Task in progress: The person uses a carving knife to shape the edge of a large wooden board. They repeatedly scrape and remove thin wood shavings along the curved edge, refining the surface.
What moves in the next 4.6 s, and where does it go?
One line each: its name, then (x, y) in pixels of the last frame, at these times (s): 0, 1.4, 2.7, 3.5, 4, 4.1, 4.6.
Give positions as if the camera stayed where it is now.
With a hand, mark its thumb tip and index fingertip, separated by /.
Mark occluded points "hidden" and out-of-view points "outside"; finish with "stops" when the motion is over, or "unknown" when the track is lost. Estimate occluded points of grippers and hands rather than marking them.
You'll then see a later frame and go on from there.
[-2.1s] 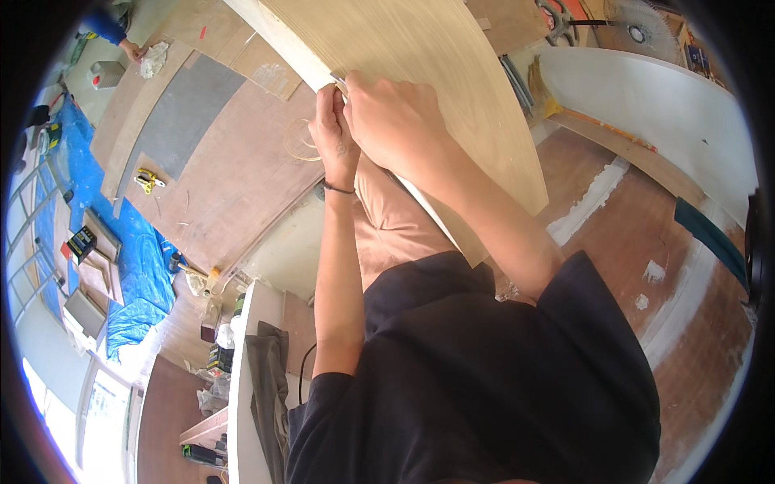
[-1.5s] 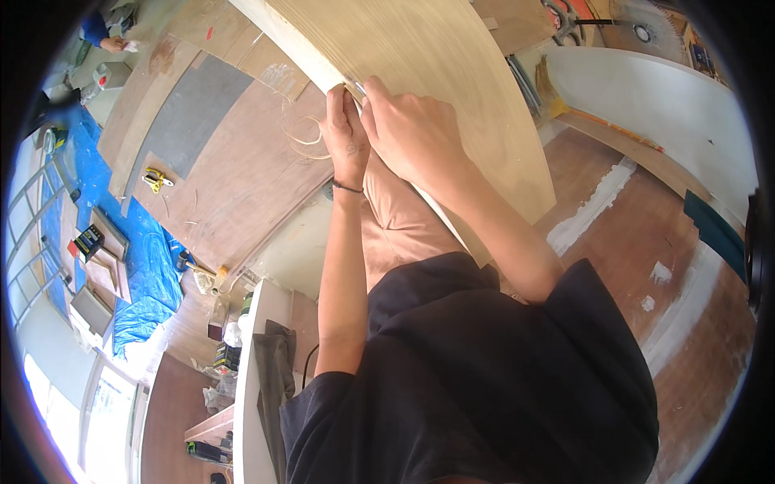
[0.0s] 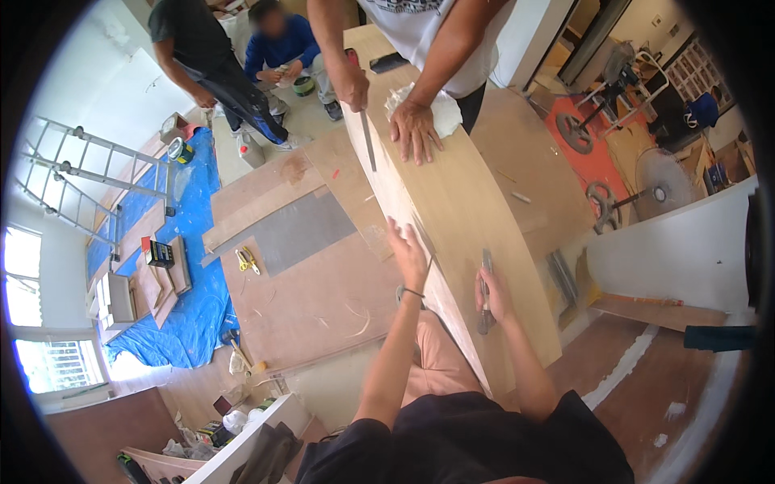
silver utility knife: (486, 290) (455, 258) (449, 262) (450, 266) stops
thin curled wood shaving: hidden hidden (407, 280) (408, 268) (397, 258) (396, 259) (396, 269)
left hand: (408, 226)/(388, 219) (432, 256)/(431, 252) (445, 266)/(441, 268) (442, 268)/(441, 270) stops
right hand: (484, 267)/(479, 277) (455, 262)/(461, 258) (451, 275)/(458, 268) (453, 282)/(458, 272) (454, 280)/(459, 272) (454, 278)/(460, 271) (457, 279)/(463, 276)

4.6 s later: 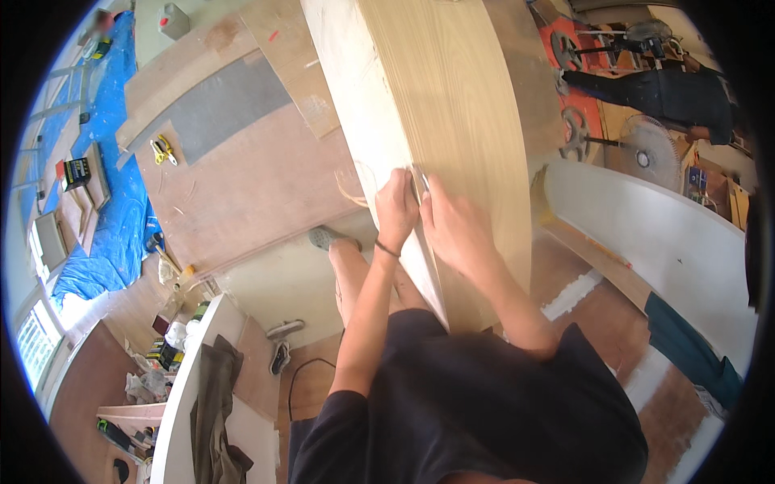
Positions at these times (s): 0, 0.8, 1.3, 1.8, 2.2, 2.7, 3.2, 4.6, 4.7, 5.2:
silver utility knife: (425, 183) (417, 132) (429, 166) (430, 181) (424, 184) (420, 184) (418, 182) (423, 178) (426, 178) (428, 187)
thin curled wood shaving: (348, 196) (306, 255) (306, 255) hidden hidden hidden hidden hidden hidden hidden
thin curled wood shaving: hidden hidden hidden (352, 243) (342, 242) (348, 232) (337, 231) (348, 242) (349, 242) (344, 238)
left hand: (409, 176)/(407, 179) (409, 179)/(410, 161) (409, 170)/(409, 156) (411, 177)/(412, 173) (405, 179)/(408, 173) (401, 179)/(405, 171) (403, 183)/(406, 175) (411, 188)/(413, 183) stops
right hand: (427, 200)/(435, 194) (420, 143)/(429, 127) (430, 182)/(436, 171) (433, 200)/(441, 194) (430, 204)/(436, 192) (426, 204)/(432, 192) (422, 207)/(432, 194) (431, 199)/(439, 194) (432, 200)/(440, 196) (433, 210)/(442, 200)

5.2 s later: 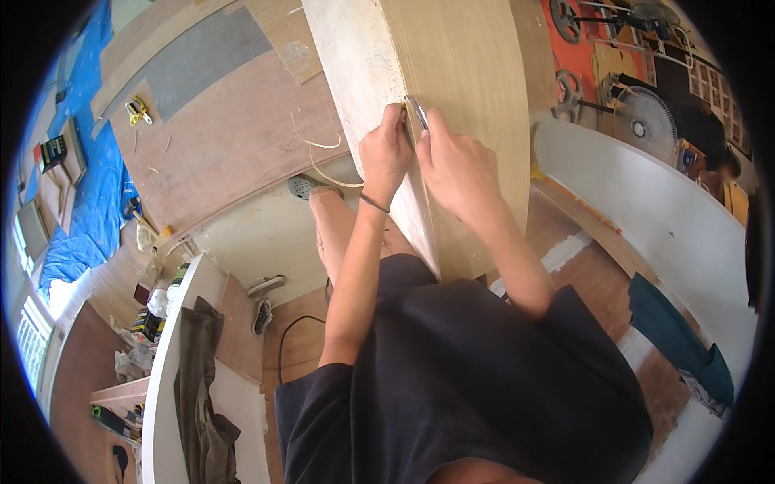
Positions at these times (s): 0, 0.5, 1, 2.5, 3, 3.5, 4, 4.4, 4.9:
silver utility knife: (419, 115) (407, 113) (404, 117) (410, 121) (411, 129) (411, 124) (407, 123) (409, 127) (410, 131)
thin curled wood shaving: (323, 174) (315, 198) (324, 172) (321, 191) (335, 182) (326, 188) stops
left hand: (398, 120)/(401, 115) (406, 126)/(390, 127) (406, 127)/(385, 127) (396, 130)/(389, 134) (391, 134)/(386, 141) (390, 138)/(384, 144) (389, 139)/(385, 146) (386, 142)/(382, 149) (386, 144)/(383, 150)
right hand: (425, 140)/(434, 130) (414, 139)/(422, 130) (409, 143)/(419, 131) (409, 149)/(423, 143) (412, 158)/(426, 149) stops

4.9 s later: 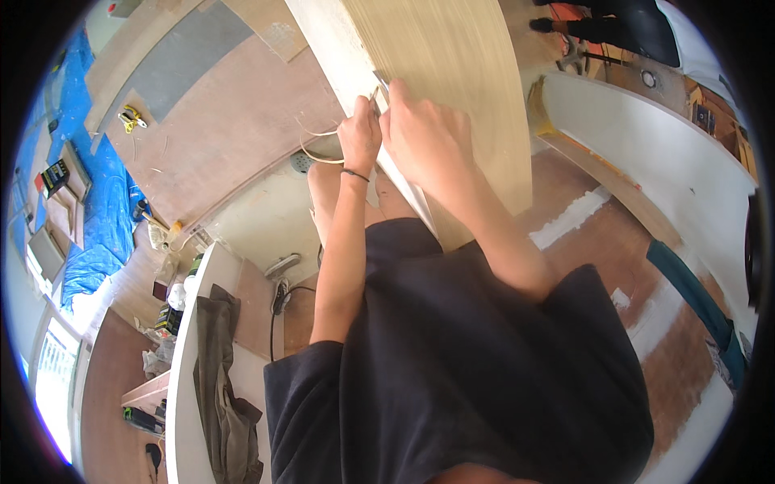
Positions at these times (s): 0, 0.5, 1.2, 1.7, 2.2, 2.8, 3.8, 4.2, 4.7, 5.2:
silver utility knife: (383, 83) (385, 92) (398, 106) (392, 104) (386, 106) (382, 105) (386, 105) stops
thin curled wood shaving: (315, 159) (318, 168) (313, 179) (300, 189) (402, 237) (383, 233) (383, 227) stops
left hand: (370, 105)/(368, 111) (371, 110)/(369, 114) (367, 115)/(364, 115) (377, 103)/(373, 87) (366, 108)/(365, 92) (366, 106)/(366, 92) (370, 113)/(367, 107) stops
right hand: (391, 117)/(403, 110) (394, 121)/(409, 116) (406, 129)/(417, 121) (398, 128)/(406, 118) (392, 129)/(400, 116) (390, 131)/(398, 114) (390, 130)/(404, 121) (392, 137)/(404, 125) stops

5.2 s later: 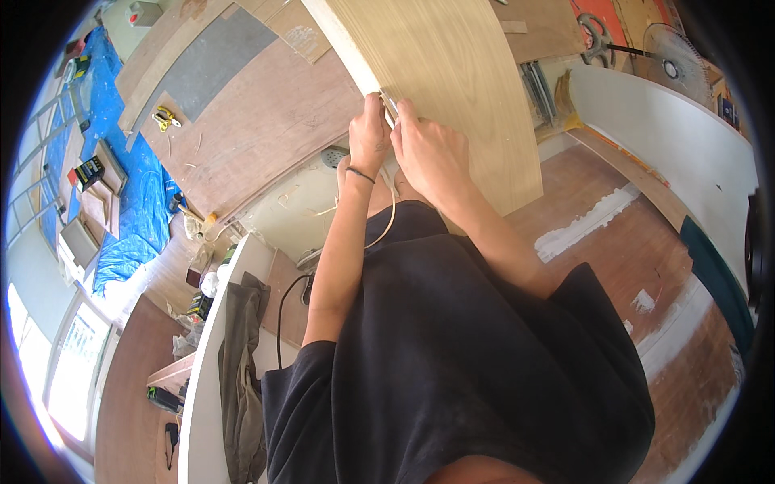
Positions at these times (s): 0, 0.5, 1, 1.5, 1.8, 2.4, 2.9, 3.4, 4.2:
silver utility knife: (390, 104) (388, 103) (392, 102) (395, 106) (397, 107) (398, 110) (403, 113) (406, 117) (399, 115)
right hand: (397, 127)/(407, 116) (396, 127)/(405, 115) (400, 130)/(413, 121) (401, 128)/(412, 120) (404, 131)/(415, 123) (405, 137)/(416, 126) (411, 140)/(422, 126) (411, 133)/(419, 121) (406, 136)/(413, 121)

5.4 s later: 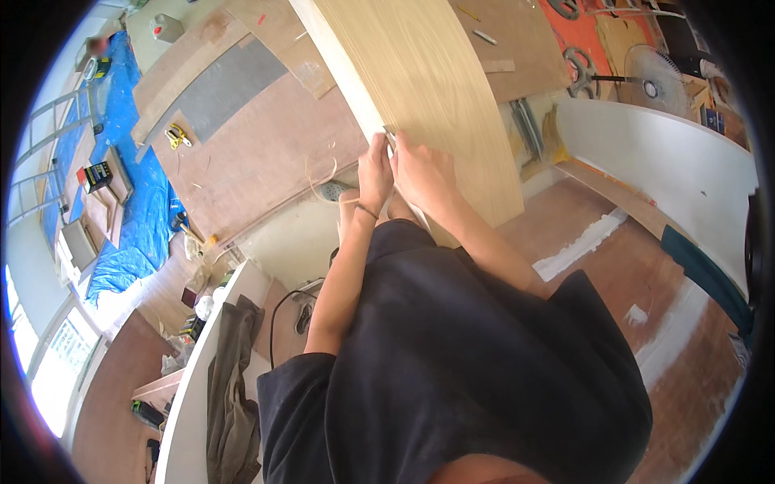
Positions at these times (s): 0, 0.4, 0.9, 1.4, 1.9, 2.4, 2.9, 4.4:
silver utility knife: (390, 136) (394, 135) (398, 140) (396, 140) (396, 141) (393, 137) (397, 141) (400, 151)
right hand: (393, 156)/(404, 148) (399, 155)/(405, 144) (402, 159)/(409, 150) (402, 159)/(408, 148) (401, 160)/(407, 148) (395, 156)/(404, 149) (401, 163)/(410, 155) (404, 169)/(411, 157)

